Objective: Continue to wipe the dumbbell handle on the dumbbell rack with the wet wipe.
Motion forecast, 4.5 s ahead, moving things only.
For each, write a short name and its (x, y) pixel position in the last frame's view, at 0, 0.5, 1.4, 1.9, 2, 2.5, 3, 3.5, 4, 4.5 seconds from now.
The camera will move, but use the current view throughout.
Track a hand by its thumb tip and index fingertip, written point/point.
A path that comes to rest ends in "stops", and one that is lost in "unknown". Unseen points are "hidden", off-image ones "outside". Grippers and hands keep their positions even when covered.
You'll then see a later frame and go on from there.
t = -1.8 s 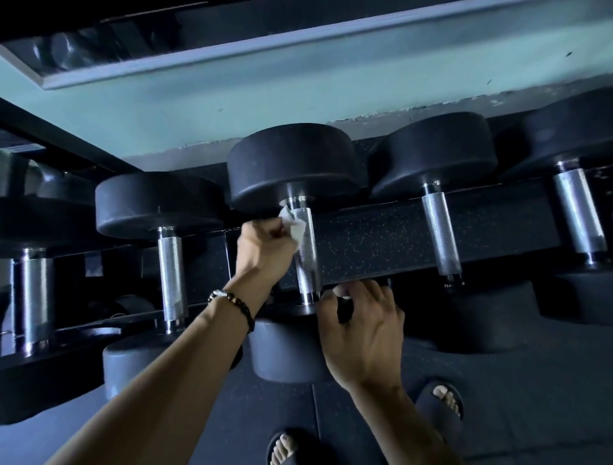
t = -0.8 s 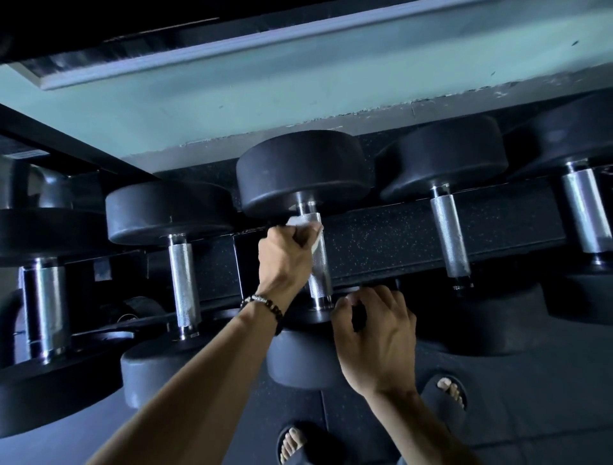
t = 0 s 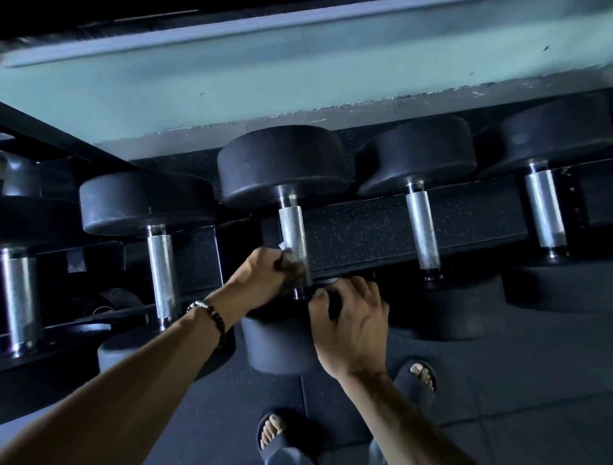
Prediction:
white wet wipe: (286, 256) (286, 258) (308, 244) (308, 261) (285, 239) (277, 236) (274, 212) (281, 241) (284, 242) (291, 275)
left hand: (303, 267)/(291, 281) (307, 279)/(303, 275) (303, 269)/(309, 250) (311, 286)/(306, 272) (311, 258)/(295, 241) (304, 276)/(296, 256) (293, 249)/(279, 240) (300, 283)/(311, 264) (291, 211)/(300, 236) (295, 239)/(311, 266)

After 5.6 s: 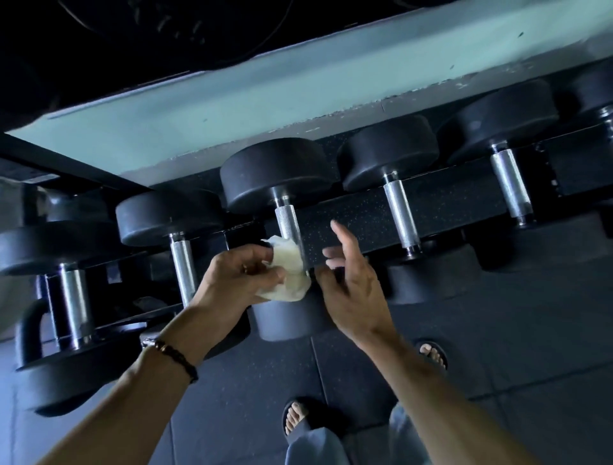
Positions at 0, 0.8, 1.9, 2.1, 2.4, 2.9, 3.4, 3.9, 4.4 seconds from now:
white wet wipe: (285, 269) (443, 248) (390, 185) (394, 217) (393, 210) (385, 182) (399, 235) (398, 216) (394, 226)
left hand: (284, 275)/(283, 262) (446, 252)/(434, 242) (411, 245)/(387, 246) stops
right hand: (315, 267)/(327, 223) (448, 241)/(430, 220) (406, 187)/(394, 193) (413, 214)/(395, 220) (411, 208)/(392, 215) (410, 192)/(388, 192) (418, 242)/(403, 248) (409, 208)/(399, 219) (417, 234)/(395, 241)

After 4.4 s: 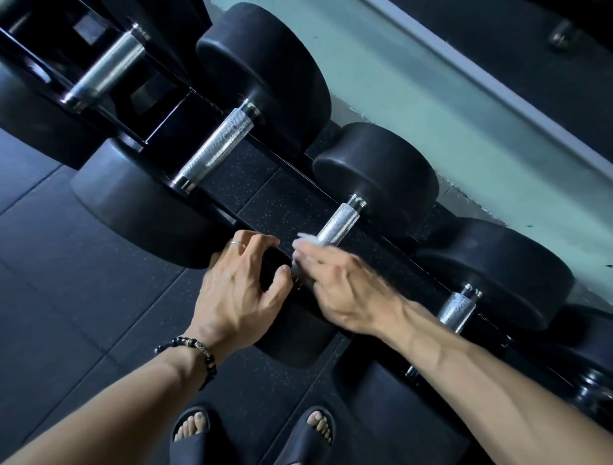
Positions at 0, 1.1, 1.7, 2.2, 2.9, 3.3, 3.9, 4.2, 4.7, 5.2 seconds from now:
white wet wipe: (306, 243) (307, 242) (310, 274) (310, 274) (314, 274) (319, 279) (344, 232) (350, 213) (327, 258) (339, 231)
left hand: (288, 265)/(278, 245) (287, 266)/(277, 248) (287, 265)/(278, 250) (286, 264)/(279, 253) (286, 263)/(279, 254) (285, 264)/(279, 255) (285, 264)/(282, 260) (284, 264)/(282, 263) stops
right hand: (309, 267)/(296, 258) (311, 271)/(293, 262) (297, 269)/(301, 287) (295, 270)/(303, 286) (301, 270)/(303, 284) (306, 264)/(314, 279) (349, 218)/(338, 226) (349, 215)/(338, 219) (328, 253)/(313, 249) (341, 228)/(333, 219)

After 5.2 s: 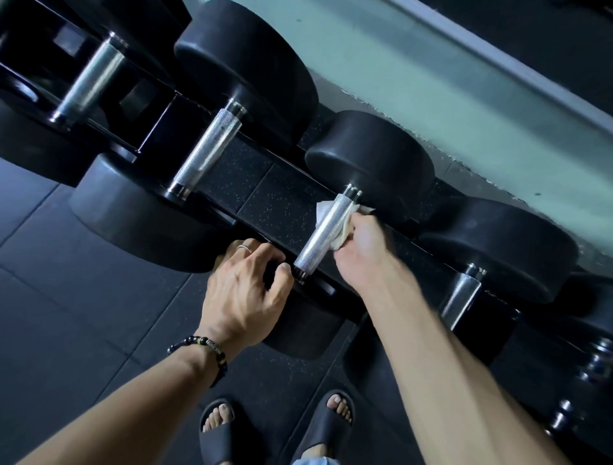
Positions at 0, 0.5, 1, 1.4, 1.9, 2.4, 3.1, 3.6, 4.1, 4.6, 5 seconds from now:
white wet wipe: (337, 221) (330, 231) (338, 203) (336, 210) (316, 245) (316, 197) (310, 248) (305, 255) (331, 260) (304, 245) (296, 217)
left hand: (284, 262)/(283, 263) (284, 261)/(283, 263) (284, 261)/(283, 263) (285, 262)/(283, 265) (283, 261)/(282, 266) (283, 261)/(280, 267) (285, 259)/(276, 251) (285, 261)/(278, 251) (292, 264)/(285, 229) (308, 244)/(301, 243) (299, 215)/(292, 218)
right hand: (340, 219)/(330, 210) (330, 220)/(332, 231) (350, 207)/(333, 196) (345, 215)/(320, 203) (329, 238)/(308, 235) (339, 203)/(325, 193) (323, 241)/(315, 244) (318, 248)/(311, 250) (331, 263)/(332, 256) (315, 262)/(312, 255) (325, 286)/(322, 271)

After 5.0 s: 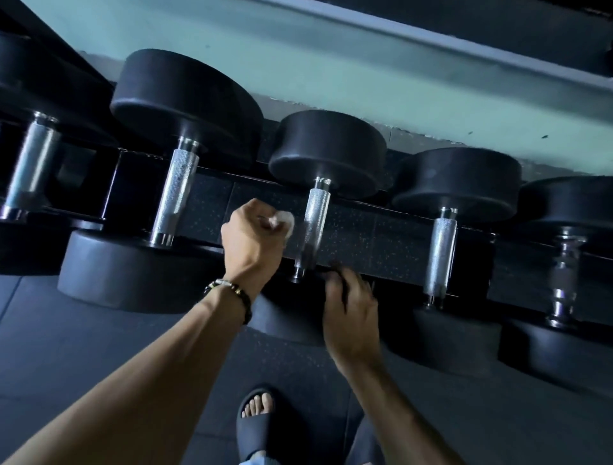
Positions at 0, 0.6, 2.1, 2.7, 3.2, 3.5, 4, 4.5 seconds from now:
white wet wipe: (283, 222) (309, 187) hidden hidden (308, 204) (326, 223) (325, 215) (326, 232)
left hand: (284, 220)/(280, 225) (311, 181)/(310, 198) (329, 213)/(318, 202) (335, 210)/(330, 208) (317, 234)/(324, 231) (322, 236)/(325, 233) (309, 224)/(317, 218) (327, 249)/(327, 238)
right hand: (332, 272)/(322, 263) (343, 276)/(322, 286) (341, 276)/(320, 285) (342, 278)/(322, 288) stops

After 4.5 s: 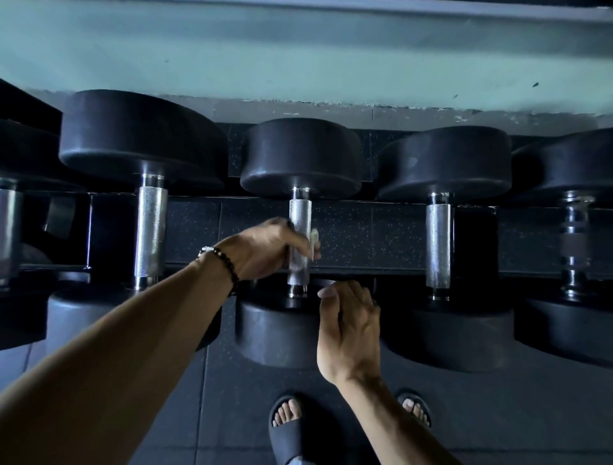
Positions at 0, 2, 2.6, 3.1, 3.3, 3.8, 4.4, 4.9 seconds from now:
white wet wipe: (313, 243) hidden (289, 270) (295, 243) (339, 264) (476, 269) (442, 228) (435, 222)
left hand: (317, 262)/(317, 248) (325, 257)/(322, 253) (299, 264)/(285, 256) (309, 235)/(289, 233) (345, 261)/(330, 250) (455, 298)/(436, 272) (453, 299)/(433, 294) (452, 301)/(435, 295)
right hand: (337, 289)/(322, 303) (334, 289)/(321, 302) (333, 289)/(331, 306) (332, 284)/(324, 277) (330, 285)/(341, 244) (485, 272)/(481, 262) (442, 244)/(432, 243) (457, 229)/(425, 233)

